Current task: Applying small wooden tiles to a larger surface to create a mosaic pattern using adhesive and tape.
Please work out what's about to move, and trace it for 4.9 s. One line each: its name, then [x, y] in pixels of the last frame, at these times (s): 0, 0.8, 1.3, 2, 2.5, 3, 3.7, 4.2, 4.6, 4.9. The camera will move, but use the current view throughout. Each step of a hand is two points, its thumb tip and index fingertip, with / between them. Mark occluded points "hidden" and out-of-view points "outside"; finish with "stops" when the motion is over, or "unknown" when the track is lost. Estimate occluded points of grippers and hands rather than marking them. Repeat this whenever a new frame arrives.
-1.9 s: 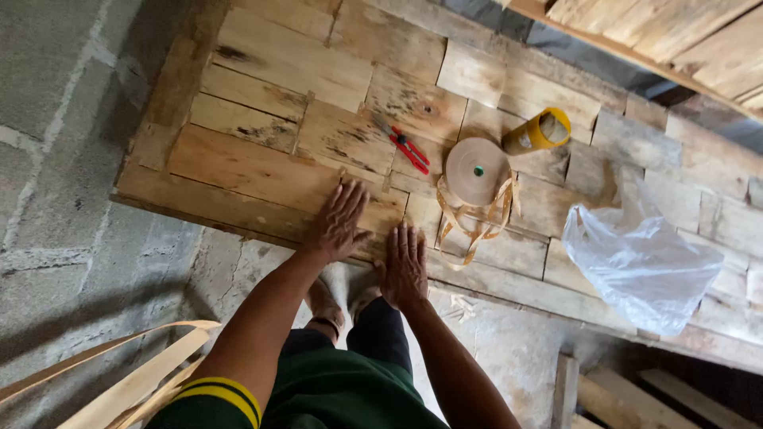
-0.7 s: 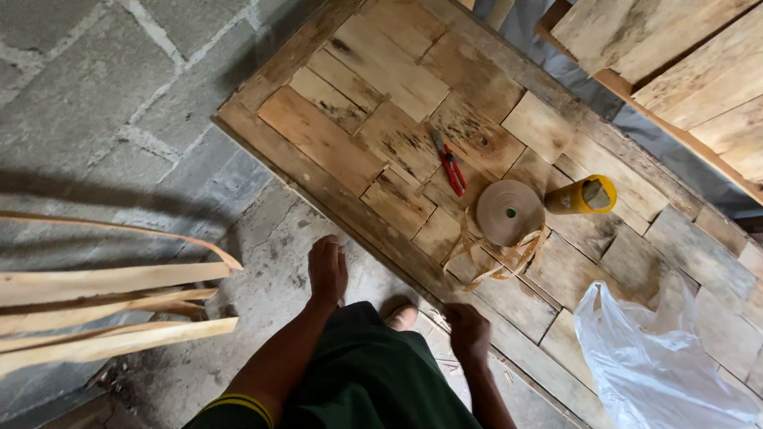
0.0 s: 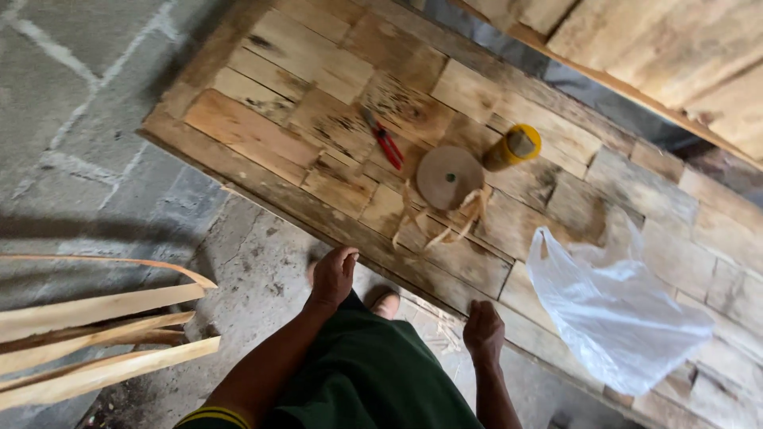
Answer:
red utility knife: [383, 138] [383, 138] [383, 138] [383, 138] [383, 138] [383, 138] [374, 134] [404, 124] [507, 195] [506, 211]
left hand: [355, 254]/[354, 251] [420, 269]/[420, 256] [414, 256]/[411, 239] [443, 240]/[442, 235] [432, 217]/[428, 223] [465, 232]/[461, 232] [396, 256]/[396, 256] [407, 216]/[410, 212] [442, 188]/[450, 172] [459, 196]/[468, 177]
right hand: [475, 301]/[477, 311] [464, 265]/[468, 257] [472, 220]/[487, 207] [507, 243]/[508, 232] [526, 280]/[533, 264] [483, 220]/[483, 203] [383, 155]/[377, 134] [413, 150]/[417, 134] [506, 218]/[514, 206] [506, 234]/[514, 219]

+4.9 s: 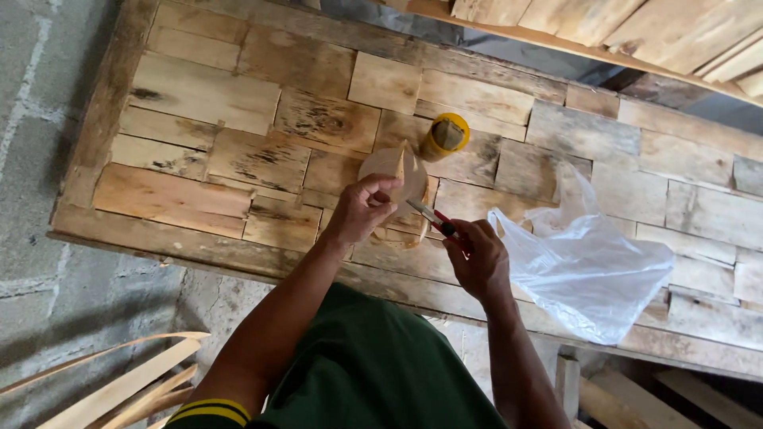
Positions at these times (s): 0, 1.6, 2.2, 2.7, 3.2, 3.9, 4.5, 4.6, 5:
red utility knife: [436, 220] hidden hidden [699, 241] [462, 223] [444, 221] [453, 227] [466, 228] [474, 234]
translucent white plastic bag: [584, 268] hidden hidden outside stops
strip of brown paper tape: hidden hidden hidden hidden hidden [412, 205] [413, 187] [412, 184] [386, 190]
left hand: [395, 206]/[399, 184] [398, 214]/[399, 190] [401, 208]/[397, 183] [400, 203]/[401, 175] [408, 218]/[418, 188] [408, 230]/[417, 199] [399, 240]/[411, 204] [394, 237]/[407, 199] [385, 216]/[386, 206]

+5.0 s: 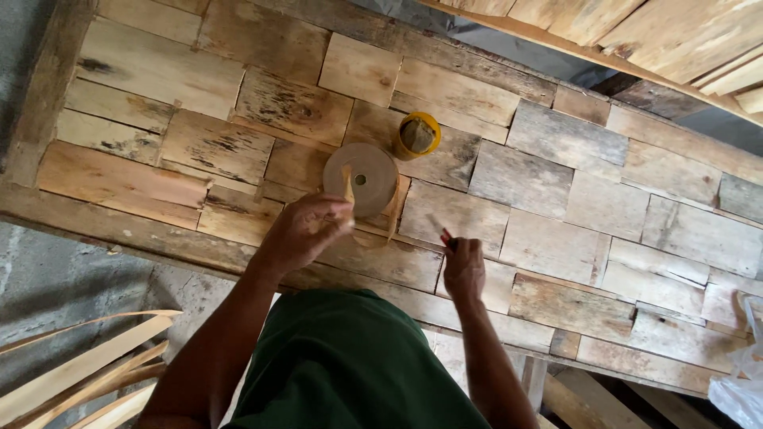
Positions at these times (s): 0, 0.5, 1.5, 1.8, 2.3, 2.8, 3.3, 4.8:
red utility knife: [446, 237] [435, 241] [428, 226] stops
strip of brown paper tape: [348, 191] [379, 221] [401, 221] [391, 200] [386, 200] [376, 166] [403, 179] [422, 164]
left hand: [344, 221]/[350, 207] [372, 254]/[375, 228] [398, 192]/[399, 198] [388, 176]/[383, 185] [379, 151]/[376, 153] [362, 119]/[364, 126] [401, 160]/[400, 164] [415, 140]/[390, 138]
right hand: [444, 247]/[454, 241] [419, 246]/[438, 219] [399, 214]/[395, 209] [394, 224]/[388, 222] [400, 250]/[390, 250] [430, 243]/[430, 235] [411, 197]/[405, 202] [426, 173]/[424, 182]

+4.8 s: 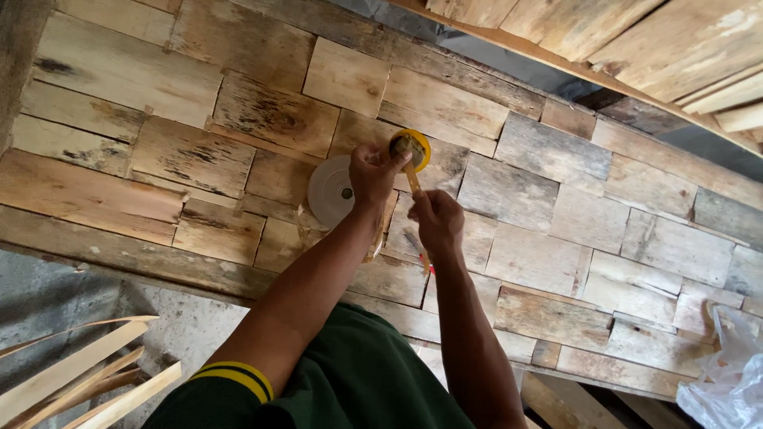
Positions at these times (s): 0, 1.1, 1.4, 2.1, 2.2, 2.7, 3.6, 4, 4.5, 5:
strip of brown paper tape: [412, 179] [415, 171] [429, 183] [423, 167] [428, 167] [407, 156] [352, 156] [179, 150] [84, 297] [141, 318]
left hand: [406, 152]/[379, 148] [414, 152]/[383, 146] [406, 145]/[377, 139] [404, 154]/[391, 139] [402, 152]/[386, 140] [400, 147]/[380, 141] [301, 152]/[279, 146] [124, 178]/[75, 171] [114, 268]/[49, 256] [167, 301]/[95, 270]
right hand: [418, 191]/[415, 199] [421, 181]/[419, 188] [441, 207]/[440, 213] [453, 176]/[449, 173] [454, 171]/[459, 157] [415, 179]/[408, 148] [408, 172]/[410, 149] [411, 172]/[416, 148] [362, 222]/[364, 184] [356, 235]/[344, 194]

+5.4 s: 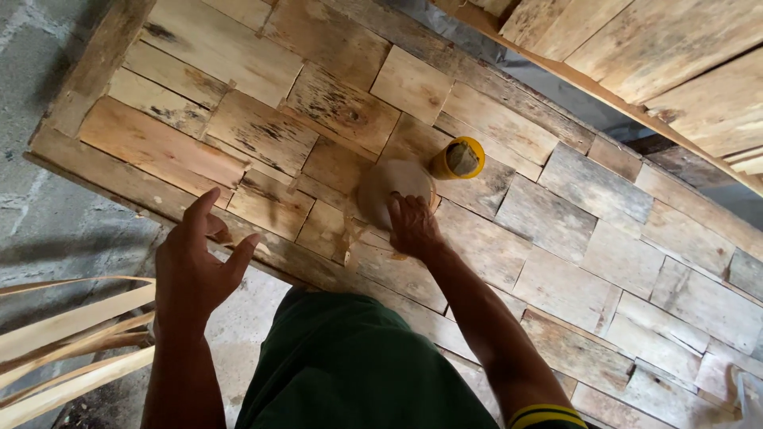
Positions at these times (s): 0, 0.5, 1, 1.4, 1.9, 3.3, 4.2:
roll of brown paper tape: [396, 193] [469, 227] [537, 226] stops
strip of brown paper tape: [223, 237] [263, 234] [273, 245] [288, 250] [311, 257] [299, 247] [380, 178]
left hand: [257, 239]/[213, 189] [286, 234]/[255, 183] [298, 235]/[278, 194] [257, 243]/[256, 202] [307, 264]/[300, 212] [295, 254]/[293, 251] [374, 183]/[371, 188]
right hand: [397, 231]/[391, 202] [456, 263]/[471, 229] [507, 253]/[533, 230] [503, 233]/[512, 218] [321, 261]/[333, 232] [312, 262]/[321, 237] [393, 164]/[391, 161]

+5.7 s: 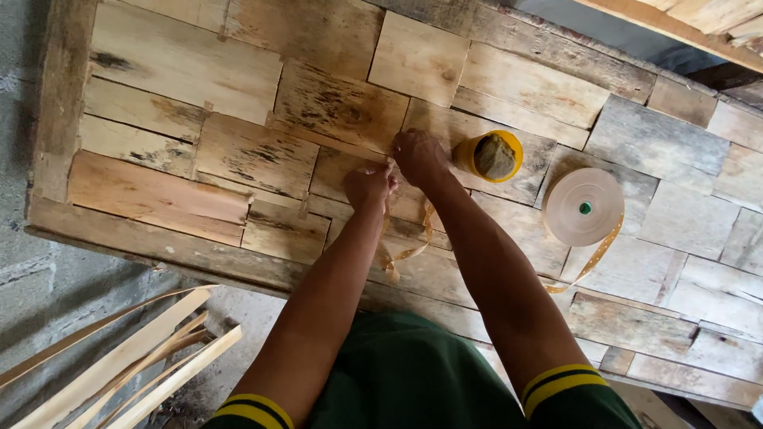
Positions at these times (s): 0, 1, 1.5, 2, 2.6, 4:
red utility knife: [508, 281] [508, 281] [508, 281] [508, 281] [508, 281] [420, 189]
strip of brown paper tape: [390, 179] [387, 183] [385, 185] [382, 197] [375, 204] [369, 212]
left hand: [391, 162]/[387, 175] [388, 169]/[386, 189] [386, 175]/[384, 195] [380, 177]/[377, 192] [383, 171]/[382, 179] [378, 175]/[379, 177]
right hand: [394, 150]/[397, 150] [392, 152]/[407, 146] [386, 158]/[403, 147] [389, 171]/[402, 147] [443, 246]/[446, 240] [436, 214]/[430, 191]

